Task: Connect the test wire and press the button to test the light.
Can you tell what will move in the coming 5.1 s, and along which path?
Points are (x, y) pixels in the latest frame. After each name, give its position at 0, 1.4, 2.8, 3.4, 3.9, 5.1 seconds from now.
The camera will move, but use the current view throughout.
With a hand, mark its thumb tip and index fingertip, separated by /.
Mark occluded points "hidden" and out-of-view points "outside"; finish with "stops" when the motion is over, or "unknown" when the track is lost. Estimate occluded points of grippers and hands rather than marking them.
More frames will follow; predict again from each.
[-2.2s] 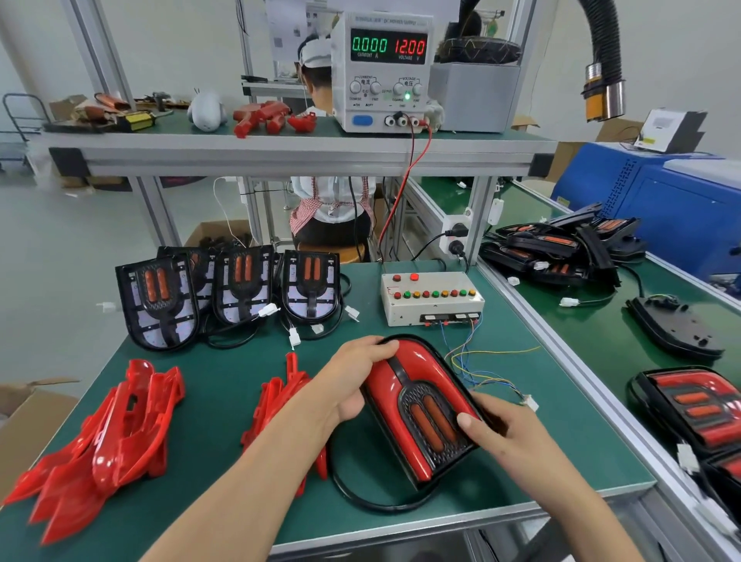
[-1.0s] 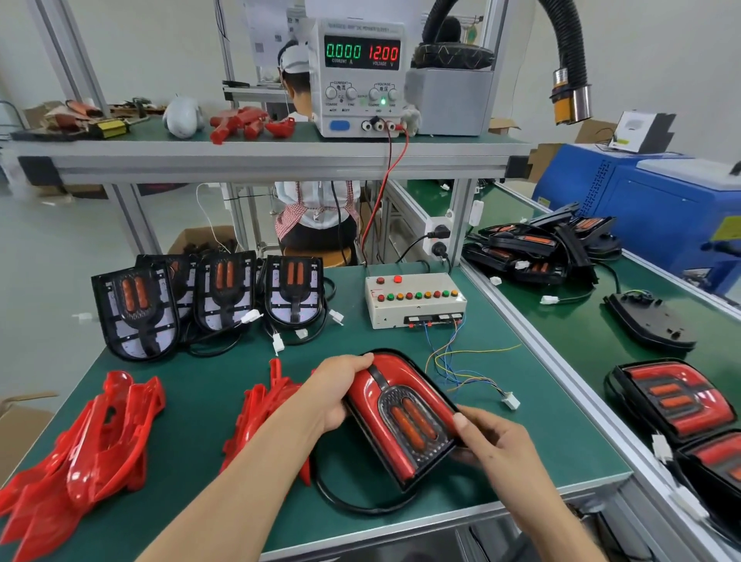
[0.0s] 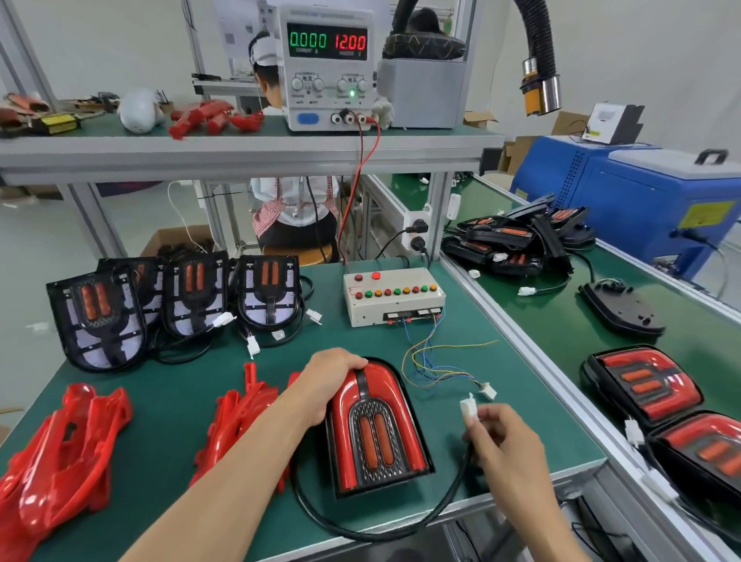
red and black tail light with cable: (374, 426) (391, 426) (391, 426) (391, 426) (391, 426) (374, 422)
colored test wires with white connector: (442, 369) (468, 371) (455, 391) (452, 395) (448, 397) (432, 322)
left hand: (366, 364)/(364, 367) (467, 375)/(473, 372) (451, 391)/(465, 392) (439, 392)/(444, 405) (446, 403)/(450, 408) (350, 346)/(335, 367)
right hand: (465, 415)/(467, 423) (485, 399)/(484, 399) (456, 418)/(457, 406) (456, 415)/(459, 421) (455, 418)/(458, 417) (415, 425)/(413, 459)

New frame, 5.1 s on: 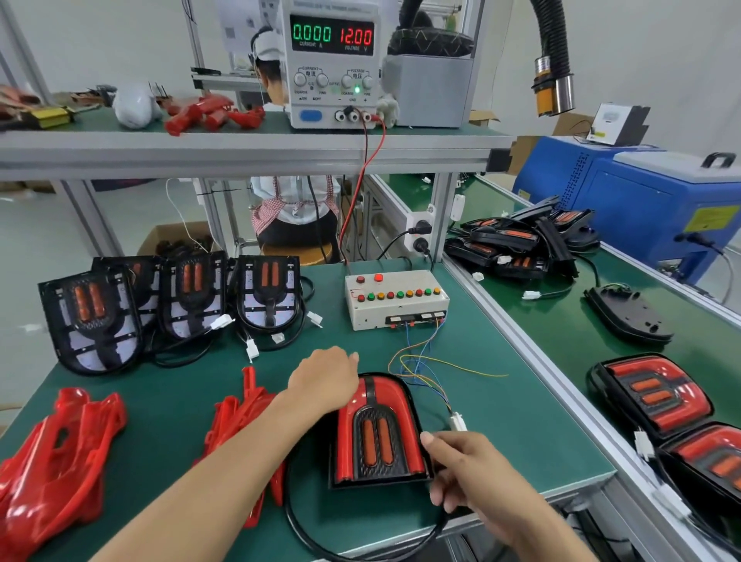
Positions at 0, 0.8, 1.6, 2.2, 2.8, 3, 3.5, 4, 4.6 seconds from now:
red and black tail light with cable: (377, 431) (395, 404) (414, 392) stops
left hand: (352, 351)/(337, 373) (346, 321)/(340, 350) (347, 334)/(365, 300) (349, 330)/(364, 302) (359, 328)/(377, 291) (362, 323)/(380, 290) (360, 321)/(381, 290) (378, 313)/(387, 289) (404, 319)/(425, 306)
right hand: (419, 436)/(417, 471) (427, 436)/(414, 434) (439, 429)/(431, 419) stops

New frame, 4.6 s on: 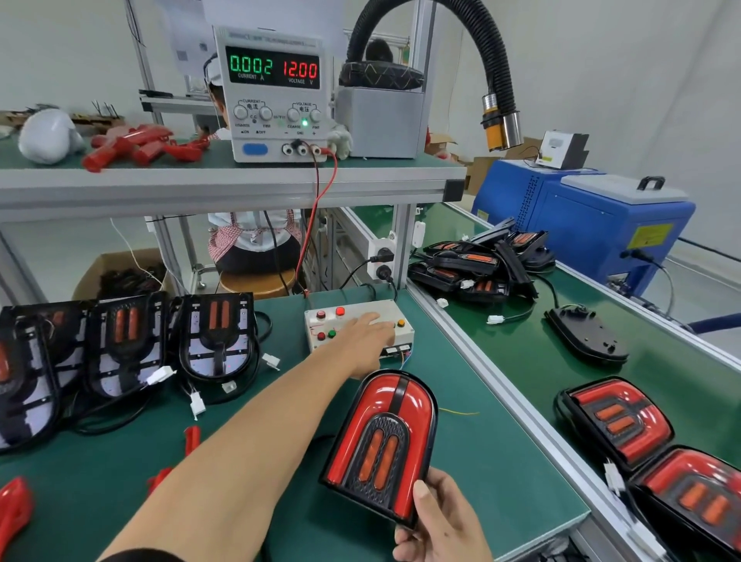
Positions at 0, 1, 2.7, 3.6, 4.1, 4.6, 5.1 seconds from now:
red and black tail light with cable: (382, 445) (370, 458) (373, 407) (380, 427) (381, 424) (387, 437) (403, 446)
colored test wires with white connector: (403, 362) (403, 362) (431, 387) (434, 425) stops
left hand: (367, 357)/(389, 340) (420, 380)/(402, 385) (493, 409)/(522, 390) (372, 346)/(393, 340) (384, 326)/(393, 328) (390, 332)/(394, 337) (363, 330)/(369, 369)
right hand: (408, 485)/(399, 474) (400, 488)/(393, 482) (407, 473)/(397, 468) (409, 456)/(397, 451) (409, 455)/(399, 448) (414, 468)/(405, 465) (433, 489)/(421, 474)

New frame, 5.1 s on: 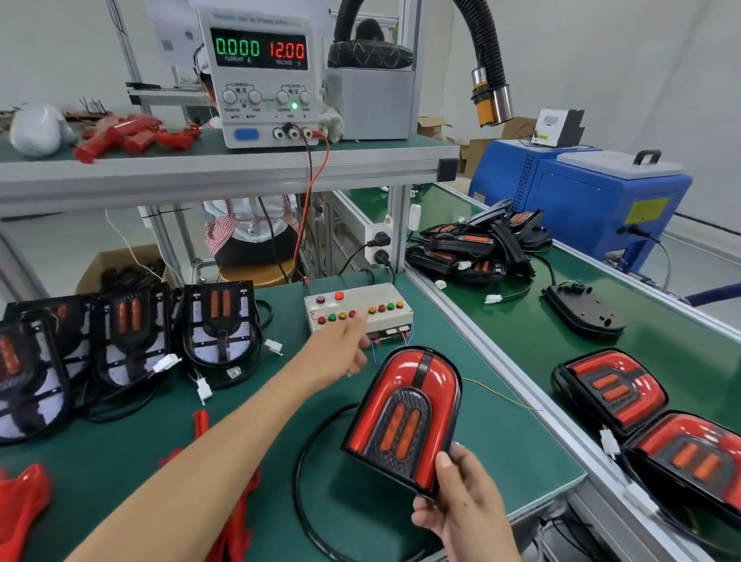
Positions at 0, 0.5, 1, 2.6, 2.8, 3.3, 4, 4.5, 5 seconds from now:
red and black tail light with cable: (404, 419) (341, 381) (346, 397) (373, 379) (373, 378) (372, 381) (370, 389) (358, 427) (350, 427)
colored test wires with white connector: (399, 342) (399, 342) (442, 395) (429, 394) stops
left hand: (362, 310)/(370, 349) (295, 353)/(332, 384) (300, 363)/(336, 393) (392, 302)/(387, 310) unknown
right hand: (434, 458)/(423, 445) (422, 452)/(444, 420) (505, 448)/(508, 441) (411, 412)/(396, 423) (411, 411)/(397, 423) (413, 412)/(398, 425) (411, 411)/(394, 427) (401, 410)/(400, 450) (472, 422)/(481, 421)

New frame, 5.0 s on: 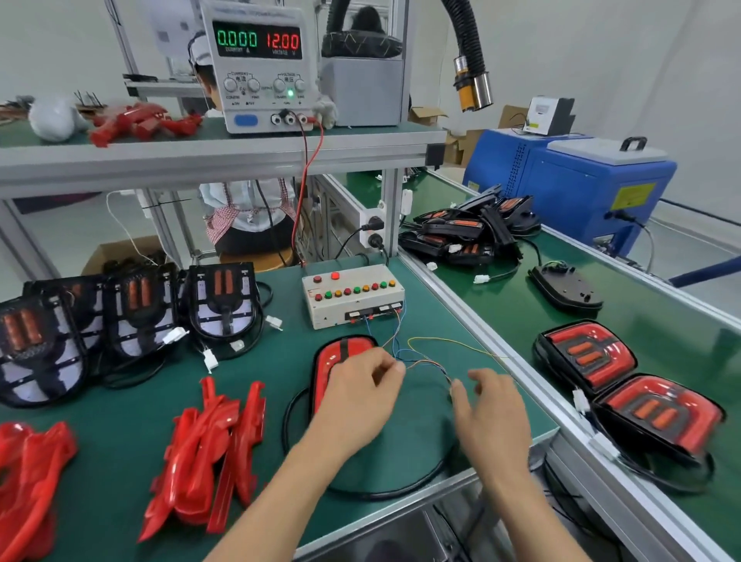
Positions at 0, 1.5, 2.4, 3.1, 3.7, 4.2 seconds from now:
red and black tail light with cable: (338, 369) (338, 369) (337, 376) (368, 385) (349, 395) (360, 416)
left hand: (398, 365)/(398, 385) (438, 398)/(438, 410) (309, 378)/(303, 400) (337, 423)/(310, 357) (332, 406)/(291, 375) (335, 412)/(328, 384)
right hand: (454, 381)/(463, 382) (450, 413)/(459, 417) (446, 358)/(421, 349) (353, 426)/(315, 397) (364, 431)/(365, 391) (428, 433)/(415, 412)

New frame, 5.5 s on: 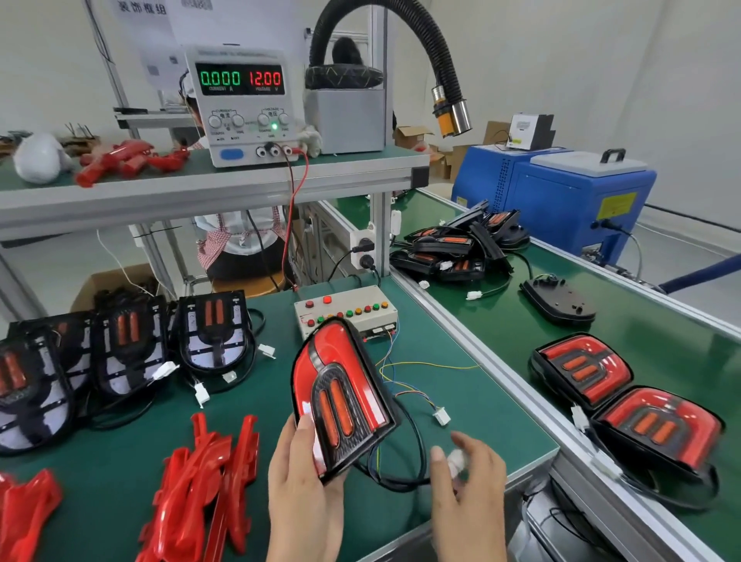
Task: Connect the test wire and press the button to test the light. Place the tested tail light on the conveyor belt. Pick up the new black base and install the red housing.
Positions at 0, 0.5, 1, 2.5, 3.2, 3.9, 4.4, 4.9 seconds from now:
red and black tail light with cable: (340, 396) (400, 400) (496, 429) outside outside outside hidden hidden
right hand: (429, 460)/(444, 435) (488, 410)/(446, 414) (590, 465)/(558, 443) outside outside (390, 430)/(383, 436) (298, 449)/(289, 460) (300, 450)/(293, 461)

